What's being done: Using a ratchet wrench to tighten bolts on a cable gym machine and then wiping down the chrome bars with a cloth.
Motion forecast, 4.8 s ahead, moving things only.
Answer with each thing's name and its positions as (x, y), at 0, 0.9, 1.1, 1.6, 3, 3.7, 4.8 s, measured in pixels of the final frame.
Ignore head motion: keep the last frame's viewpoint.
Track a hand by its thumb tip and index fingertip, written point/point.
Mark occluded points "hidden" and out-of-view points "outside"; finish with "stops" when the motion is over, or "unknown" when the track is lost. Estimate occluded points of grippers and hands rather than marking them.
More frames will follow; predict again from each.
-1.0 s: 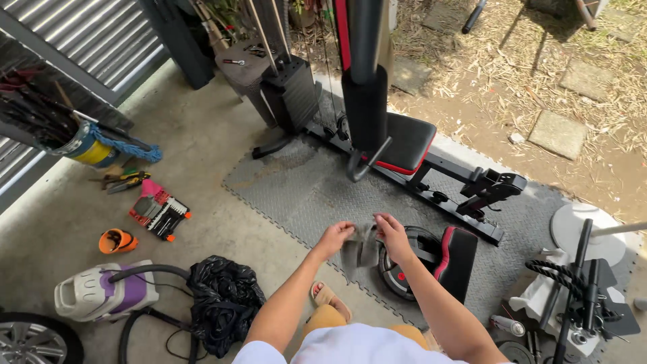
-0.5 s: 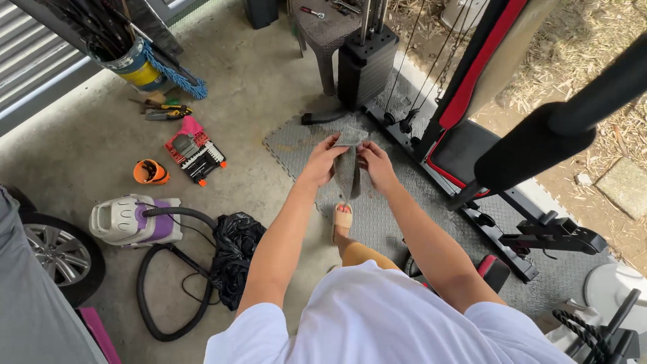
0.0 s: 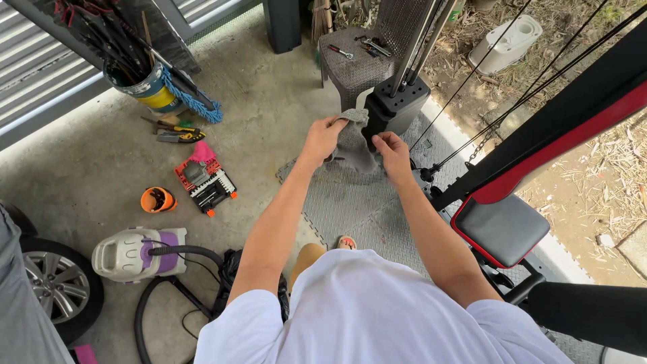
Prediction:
gray cloth: (354, 148) (394, 82) (397, 43) outside outside outside outside
left hand: (342, 118)/(349, 120) (373, 49)/(382, 43) (397, 63)/(413, 48) outside outside outside outside
right hand: (375, 137)/(373, 139) (410, 112)/(413, 108) (414, 123)/(421, 119) (454, 20)/(461, 13) outside outside outside

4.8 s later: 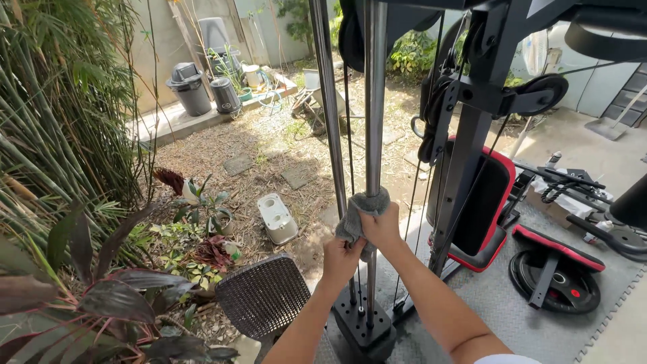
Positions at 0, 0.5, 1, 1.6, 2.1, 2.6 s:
gray cloth: (358, 214) (365, 279) (360, 256) (360, 247) (327, 128) (306, 209)
left hand: (365, 237)/(360, 238) (364, 315)/(357, 307) (332, 283)/(328, 278) (329, 265)/(325, 259) (325, 203)/(319, 198) (295, 218)/(292, 217)
right hand: (359, 205)/(357, 202) (361, 268)/(362, 265) (359, 247)/(362, 240) (372, 242)/(372, 235) (340, 128)/(335, 129) (312, 196)/(306, 197)

